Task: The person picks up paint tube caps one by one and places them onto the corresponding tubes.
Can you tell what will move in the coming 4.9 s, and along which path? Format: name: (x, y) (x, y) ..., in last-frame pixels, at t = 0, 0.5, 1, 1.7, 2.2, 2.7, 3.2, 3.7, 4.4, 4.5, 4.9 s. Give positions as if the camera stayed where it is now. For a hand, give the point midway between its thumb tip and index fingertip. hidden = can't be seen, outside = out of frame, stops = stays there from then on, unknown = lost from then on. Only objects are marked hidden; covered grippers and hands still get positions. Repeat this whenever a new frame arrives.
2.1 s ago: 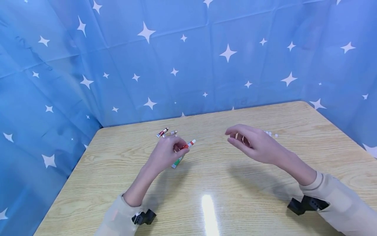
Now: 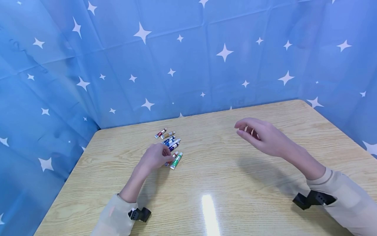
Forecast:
purple paint tube: (173, 147) (173, 147) (173, 147) (173, 147) (176, 149) (176, 150) (175, 151) (175, 148) (182, 144) (183, 143) (188, 141)
small white cap: hidden hidden hidden (256, 137) (256, 137) (256, 137) (256, 138) (256, 133) (249, 129) (248, 129) (245, 129)
left hand: (176, 159) (176, 149) (177, 147) (177, 151) (177, 151) (176, 152) (177, 154) (175, 154) (185, 148) (186, 147) (192, 145)
right hand: (242, 132) (246, 129) (250, 127) (257, 128) (259, 134) (260, 138) (261, 140) (260, 134) (254, 130) (253, 130) (250, 129)

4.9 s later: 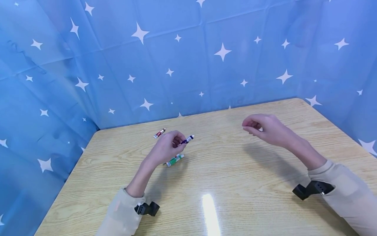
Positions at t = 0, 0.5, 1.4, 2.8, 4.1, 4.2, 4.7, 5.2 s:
purple paint tube: (187, 140) (191, 141) (201, 147) (211, 153) stops
small white cap: (243, 128) (237, 129) (228, 137) (219, 149) stops
left hand: (190, 144) (195, 145) (204, 151) (213, 157) stops
right hand: (248, 128) (244, 131) (234, 139) (225, 151) (226, 148) (226, 149) stops

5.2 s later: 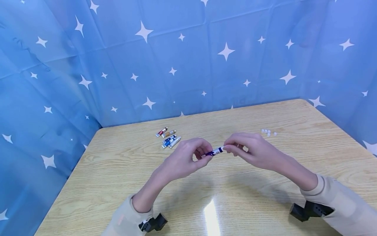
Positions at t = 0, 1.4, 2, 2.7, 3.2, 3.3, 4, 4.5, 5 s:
purple paint tube: (214, 152) (215, 152) (215, 153) (216, 152) (209, 148) (205, 147) (189, 147) (179, 149) (172, 152)
small white cap: (224, 149) (224, 149) (224, 149) (224, 148) (216, 143) (212, 141) (195, 142) (184, 145) (177, 149)
left hand: (216, 156) (217, 157) (217, 156) (220, 157) (212, 153) (209, 152) (192, 152) (182, 153) (174, 155)
right hand: (230, 150) (230, 151) (230, 152) (230, 150) (230, 149) (230, 148) (236, 140) (239, 136) (242, 134)

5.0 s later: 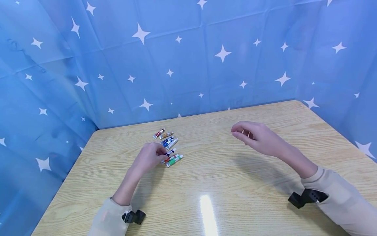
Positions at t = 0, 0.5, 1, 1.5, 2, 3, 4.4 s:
left hand: (172, 156) (169, 159) (170, 153) (173, 146) (175, 144) (178, 144) (177, 147)
right hand: (238, 135) (240, 133) (242, 131) (247, 128) (251, 126) (263, 126) (267, 138)

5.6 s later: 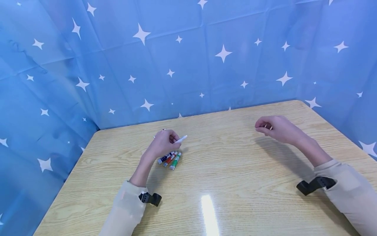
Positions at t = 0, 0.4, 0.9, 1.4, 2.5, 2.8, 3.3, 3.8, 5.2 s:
white paint tube: (180, 140) (184, 141) (189, 143) (195, 146) (207, 154) (209, 154) stops
small white cap: (256, 128) (251, 127) (242, 129) (234, 134) (221, 148) stops
left hand: (184, 144) (187, 144) (192, 146) (198, 150) (210, 158) (211, 159) stops
right hand: (261, 129) (256, 128) (248, 131) (240, 136) (227, 151) stops

